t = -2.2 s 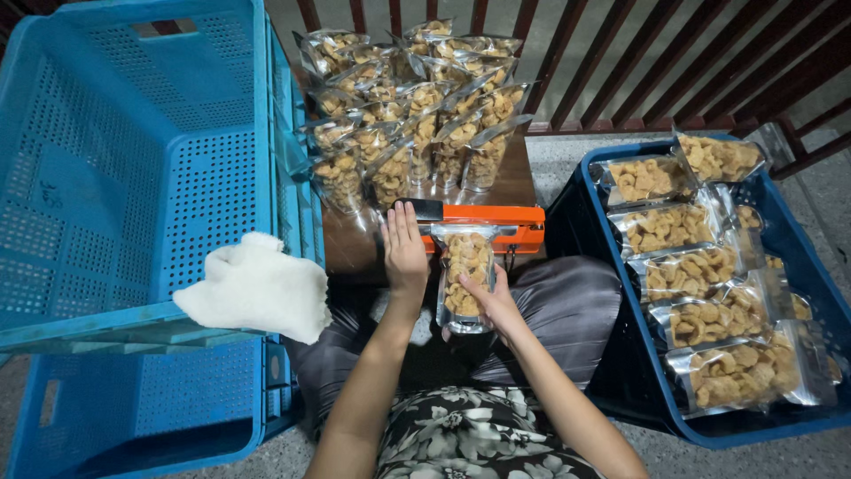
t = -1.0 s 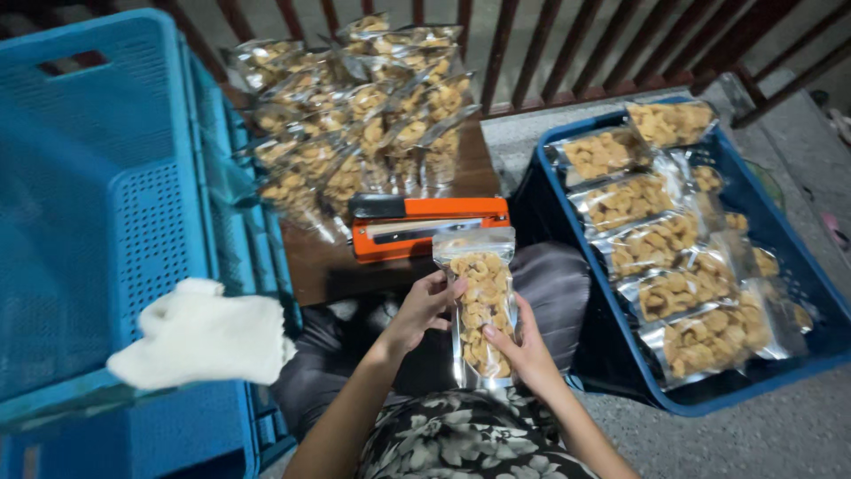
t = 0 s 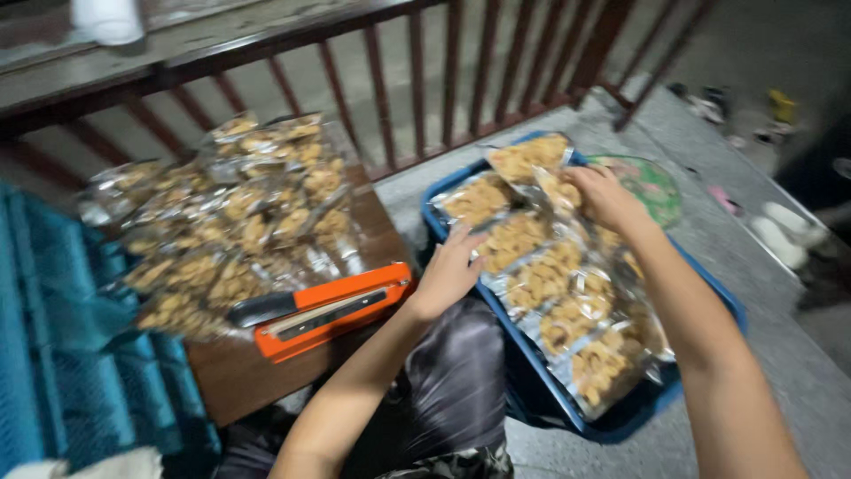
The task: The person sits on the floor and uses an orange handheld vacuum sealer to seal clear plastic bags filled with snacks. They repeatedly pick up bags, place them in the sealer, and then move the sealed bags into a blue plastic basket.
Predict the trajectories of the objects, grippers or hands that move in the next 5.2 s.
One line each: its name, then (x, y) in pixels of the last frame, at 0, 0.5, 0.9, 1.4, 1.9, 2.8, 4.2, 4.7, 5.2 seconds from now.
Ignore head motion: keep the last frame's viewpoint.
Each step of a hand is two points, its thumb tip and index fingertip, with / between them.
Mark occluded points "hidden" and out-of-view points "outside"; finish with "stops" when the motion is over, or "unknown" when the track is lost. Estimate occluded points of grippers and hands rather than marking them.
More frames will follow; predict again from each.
clear snack bag: (558, 190) (562, 186) (575, 179) stops
clear snack bag: (332, 237) (328, 226) (326, 247) (362, 364) (362, 351) stops
left hand: (484, 257)/(483, 228) (301, 222)/(303, 214) (271, 250)/(275, 222) (298, 303)/(273, 280) (291, 314)/(264, 291) (287, 316)/(273, 295) stops
right hand: (582, 207)/(561, 178) (569, 182)/(581, 150) (380, 305)/(399, 216) (363, 365)/(374, 336) (363, 342)/(374, 326) stops

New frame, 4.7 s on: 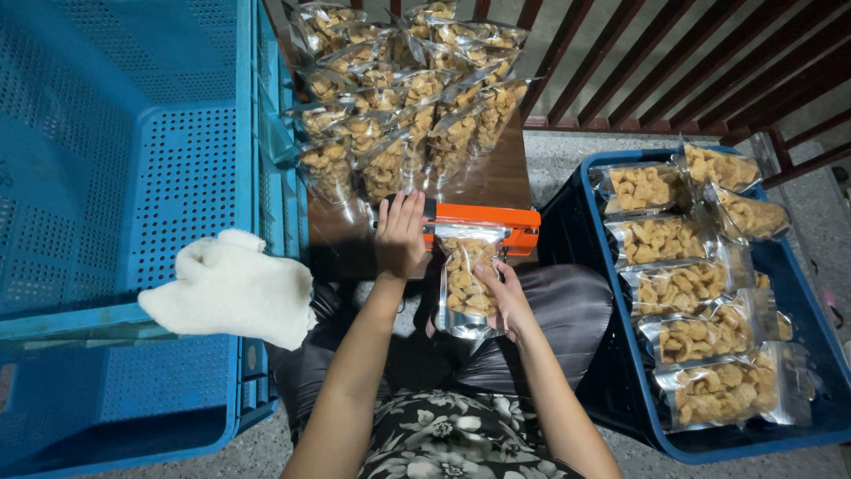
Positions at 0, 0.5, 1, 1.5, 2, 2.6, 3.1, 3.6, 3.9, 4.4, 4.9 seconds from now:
clear snack bag: (468, 278) (470, 277) (472, 276) (499, 289) (613, 289) (821, 251) (776, 255) (775, 264) stops
clear snack bag: (384, 168) (384, 168) (384, 168) (384, 168) (384, 168) (384, 168) (384, 168) (384, 168) (384, 168) (384, 168) (468, 160)
left hand: (421, 218)/(420, 194) (421, 217)/(419, 193) (424, 215)/(421, 191) (456, 201)/(456, 185) (595, 237)/(589, 239) (736, 325)/(751, 267) (721, 276)/(722, 234) (700, 278)/(710, 242) (696, 324)/(692, 317) (615, 219)/(612, 216) (466, 136)/(477, 117)
right hand: (479, 269)/(486, 263) (479, 268)/(489, 263) (474, 270)/(500, 256) (504, 295)/(523, 261) (593, 315)/(625, 278) (789, 256)/(814, 256) (745, 258)/(770, 262) (780, 273)/(802, 269) (768, 321)/(762, 312) (817, 304)/(831, 296) (554, 243)/(559, 221)

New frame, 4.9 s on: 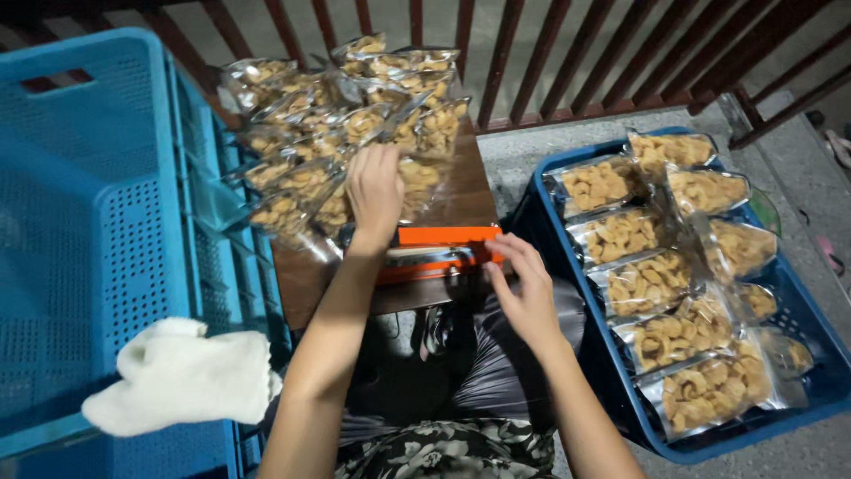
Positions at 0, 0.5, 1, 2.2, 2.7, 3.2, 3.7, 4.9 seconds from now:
clear snack bag: (410, 186) (459, 251) (432, 301) (433, 303) (431, 304) (432, 304) (432, 305) (454, 316)
left hand: (391, 168)/(399, 149) (396, 188)/(411, 177) (368, 248)/(368, 225) (359, 268)/(365, 240) (357, 270)/(365, 240) (356, 269)/(364, 241) (358, 268)/(364, 241) (397, 256)/(397, 233)
right hand: (490, 264)/(492, 242) (436, 297)/(490, 232) (434, 307)/(432, 292) (434, 302)/(437, 289) (434, 304)/(438, 290) (434, 304)/(438, 289) (434, 305)/(439, 290) (464, 322)/(459, 307)

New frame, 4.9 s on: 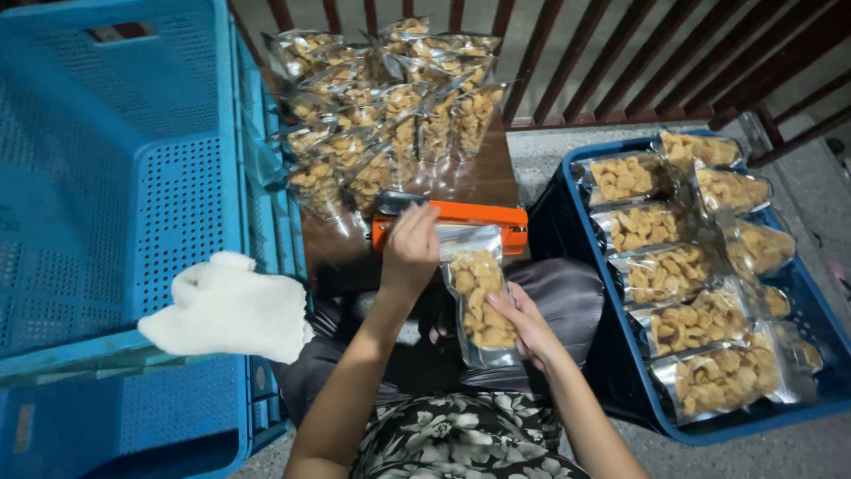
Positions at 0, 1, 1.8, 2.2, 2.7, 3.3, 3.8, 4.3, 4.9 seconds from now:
clear snack bag: (479, 295) (751, 300) (775, 296) (796, 296) stops
clear snack bag: (316, 185) (316, 185) (316, 185) (316, 185) (313, 194) (373, 222) (450, 296) (446, 287) (454, 287)
left hand: (433, 229)/(433, 208) (706, 317)/(699, 297) (713, 331)/(725, 300) (597, 215)/(606, 201) (350, 182)/(351, 170) (315, 166)/(334, 160) (405, 212)/(404, 199) (386, 223)/(393, 218) (389, 218)/(394, 219)
right hand: (492, 298)/(486, 285) (836, 299)/(834, 301) (847, 281)/outside (742, 224)/(746, 214) (445, 239)/(442, 224) (414, 271)/(444, 196) (464, 293)/(464, 278) (459, 282)/(462, 265) (465, 281)/(469, 266)

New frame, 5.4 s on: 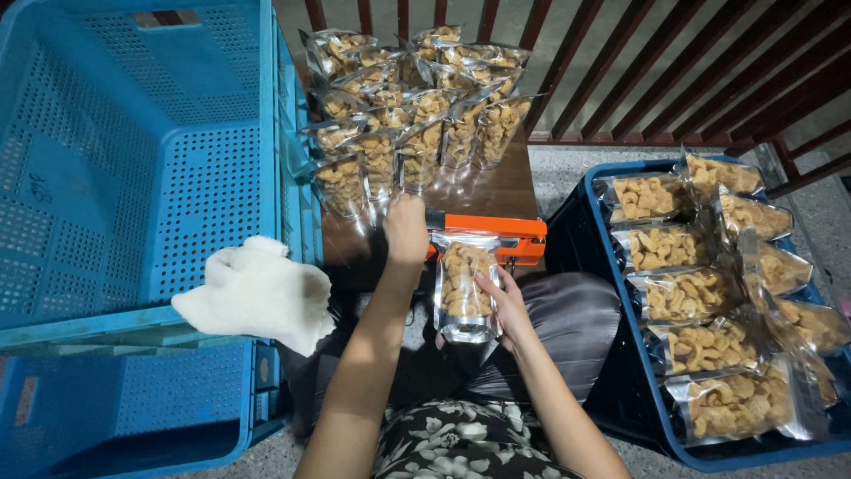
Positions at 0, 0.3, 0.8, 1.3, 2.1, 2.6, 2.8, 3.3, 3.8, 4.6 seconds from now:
clear snack bag: (465, 285) (467, 285) (467, 285) (468, 286) (476, 294) (603, 327) (724, 326) (829, 402) (828, 393) (838, 408)
left hand: (411, 210)/(415, 213) (412, 210)/(417, 212) (415, 208)/(419, 211) (413, 209)/(419, 208) (427, 215)/(435, 190) (591, 260)/(580, 263) (704, 288)/(693, 285) (791, 428)/(813, 378) (793, 425)/(786, 369) (608, 294)/(617, 283)
right hand: (479, 277)/(485, 266) (480, 276)/(486, 264) (481, 275)/(485, 264) (464, 282)/(489, 264) (478, 299)/(502, 275) (604, 353)/(640, 305) (669, 365)/(760, 320) (825, 430)/(849, 381) (826, 415)/(835, 358) (703, 310)/(702, 308)

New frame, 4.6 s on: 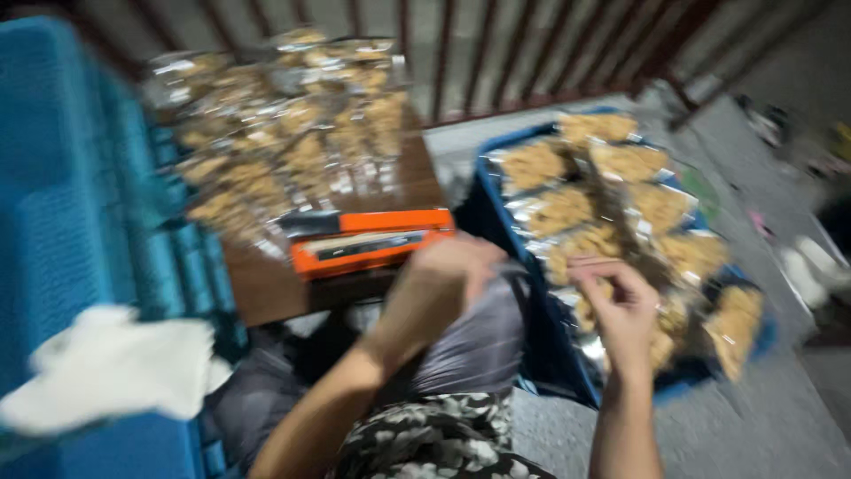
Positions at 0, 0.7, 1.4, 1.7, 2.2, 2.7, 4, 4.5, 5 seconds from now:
orange heat sealer: (371, 241) (371, 241) (394, 239) (377, 245) (340, 251) (339, 251) (339, 251) (355, 247) (356, 250)
white cloth glove: (120, 373) (122, 344) (484, 221) (463, 228) (459, 234) (457, 239) (435, 232) stops
clear snack bag: (226, 216) (226, 216) (226, 216) (226, 216) (226, 216) (229, 208) (375, 313) (360, 303) (362, 304)
left hand: (483, 279)/(488, 267) (155, 375)/(137, 348) (404, 232)/(398, 211) (392, 239)/(386, 221) (353, 219)/(337, 208) (226, 215)/(217, 200) (319, 223)/(309, 203) (291, 251)/(289, 230) (290, 250)/(293, 237)
right hand: (579, 272)/(579, 270) (293, 377)/(273, 306) (487, 218)/(484, 186) (454, 211)/(457, 187) (431, 208)/(447, 192) (432, 223)/(443, 192) (387, 319)/(391, 286) (368, 300)/(369, 284) (369, 300)/(370, 286)

